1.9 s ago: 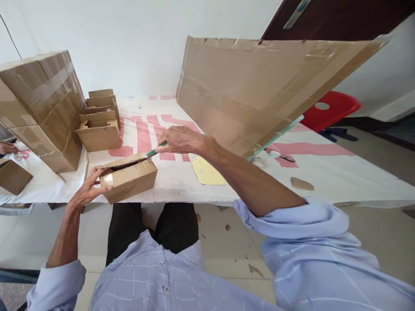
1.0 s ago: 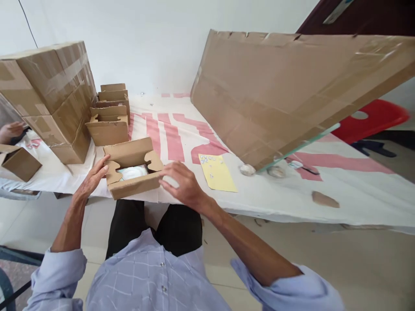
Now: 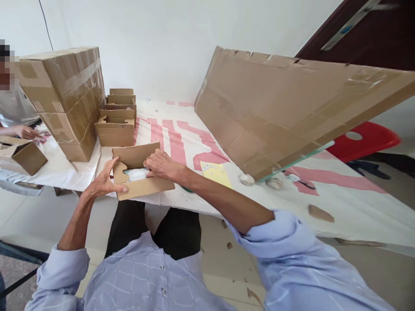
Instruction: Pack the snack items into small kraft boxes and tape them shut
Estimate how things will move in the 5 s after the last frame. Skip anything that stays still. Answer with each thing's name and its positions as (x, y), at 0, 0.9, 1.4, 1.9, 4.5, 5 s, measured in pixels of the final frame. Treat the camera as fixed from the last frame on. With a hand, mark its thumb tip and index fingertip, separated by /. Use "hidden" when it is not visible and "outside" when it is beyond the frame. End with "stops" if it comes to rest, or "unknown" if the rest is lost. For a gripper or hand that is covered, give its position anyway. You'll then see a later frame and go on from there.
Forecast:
pink and white packet: (137, 175) (136, 175) (145, 158) (149, 144) (138, 119) (115, 124)
left hand: (128, 189)/(120, 157) (127, 193)/(121, 160) (128, 184)/(120, 154) (141, 162)/(132, 123) (126, 114)/(130, 117) (108, 133)/(102, 121)
right hand: (147, 174)/(148, 172) (145, 181)/(141, 173) (157, 158)/(147, 149) (168, 132)/(157, 130) (154, 107)/(148, 106) (154, 157)/(155, 154)

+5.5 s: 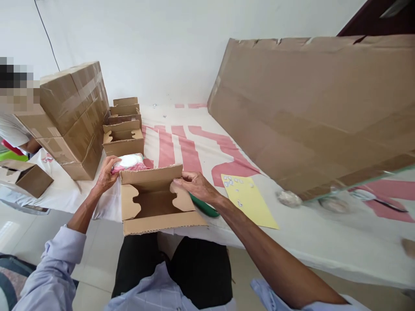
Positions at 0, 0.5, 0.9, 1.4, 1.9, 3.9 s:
small kraft box: (157, 201) (158, 200) (159, 197) (155, 204) (150, 209) hidden
pink and white packet: (130, 164) (129, 155) (130, 147) stops
left hand: (118, 171)/(122, 162) (122, 158)/(122, 152) (127, 154)/(123, 143) (135, 222)/(128, 180) (133, 232)/(120, 197) unknown
right hand: (172, 181)/(172, 183) (172, 178)/(175, 183) (179, 177)/(179, 182) (178, 186)/(177, 182) (184, 204)/(173, 187) (187, 262)/(172, 250)

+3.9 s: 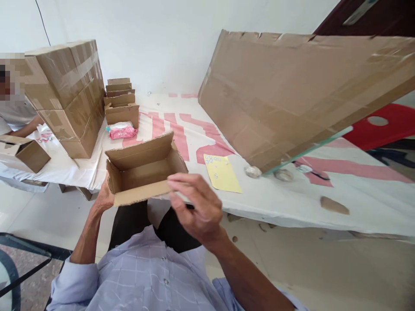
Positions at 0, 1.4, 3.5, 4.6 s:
small kraft box: hidden (139, 165) hidden (117, 119)
right hand: (170, 194)/(160, 186) (164, 179)/(160, 167) (161, 185)/(163, 170) (182, 176)/(181, 172)

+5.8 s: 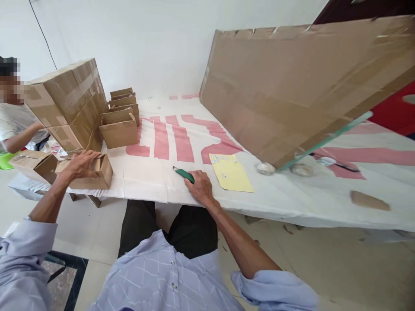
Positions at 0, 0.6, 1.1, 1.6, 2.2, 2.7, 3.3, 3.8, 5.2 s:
green utility knife: (185, 175) (186, 176) (187, 177) (192, 179) (187, 175) hidden hidden hidden (193, 180)
small kraft box: (86, 172) (123, 176) (145, 183) (149, 183) (149, 184) (147, 182) (152, 183) (151, 179) (153, 171)
blue snack packet: hidden hidden hidden hidden hidden (147, 183) (151, 186) (152, 181) (136, 122)
left hand: (97, 175)/(101, 156) (104, 171)/(94, 154) (125, 192)/(118, 175) (131, 196)/(126, 169) (131, 197)/(127, 171) (134, 201)/(128, 170) (138, 202)/(132, 169) (136, 198)/(131, 166) (124, 122)/(122, 122)
right hand: (186, 179)/(186, 175) (188, 179)/(187, 176) (188, 180)/(188, 176) (189, 181)/(188, 176) (189, 174)/(188, 170) (162, 192)/(159, 191) (161, 190)/(158, 190) (160, 177)/(158, 180) (150, 113)/(153, 121)

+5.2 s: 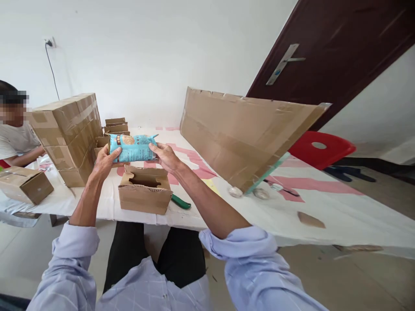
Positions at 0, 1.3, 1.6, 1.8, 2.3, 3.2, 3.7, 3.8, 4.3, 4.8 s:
blue snack packet: (133, 148) (119, 140) (110, 141) (109, 152) (119, 165) stops
small white sticker: hidden hidden hidden hidden hidden (136, 188) (151, 187) (154, 188) (155, 189) (157, 191)
left hand: (123, 147)/(120, 147) (109, 145)/(103, 141) (101, 145)/(94, 142) (104, 155)/(96, 153) (116, 166)/(110, 163) (138, 215)/(129, 178) (152, 216)/(142, 176) (155, 217)/(144, 177) (156, 217)/(145, 178) (156, 216)/(147, 178)

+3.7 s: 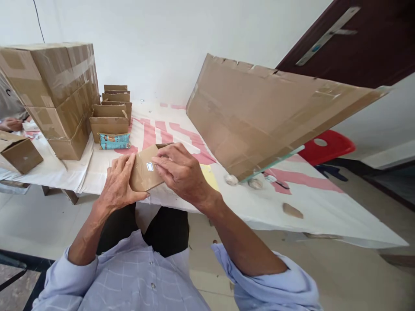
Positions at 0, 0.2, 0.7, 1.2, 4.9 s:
small kraft box: (149, 169) (148, 171) (148, 173) (150, 173) (117, 166)
left hand: (147, 195)/(140, 153) (150, 196)/(142, 154) (150, 197)/(144, 156) (151, 196)/(146, 156) (97, 186)/(99, 176)
right hand: (157, 163)/(148, 166) (155, 165)/(149, 169) (157, 168)/(150, 172) (158, 165)/(154, 173) (170, 169)/(166, 161)

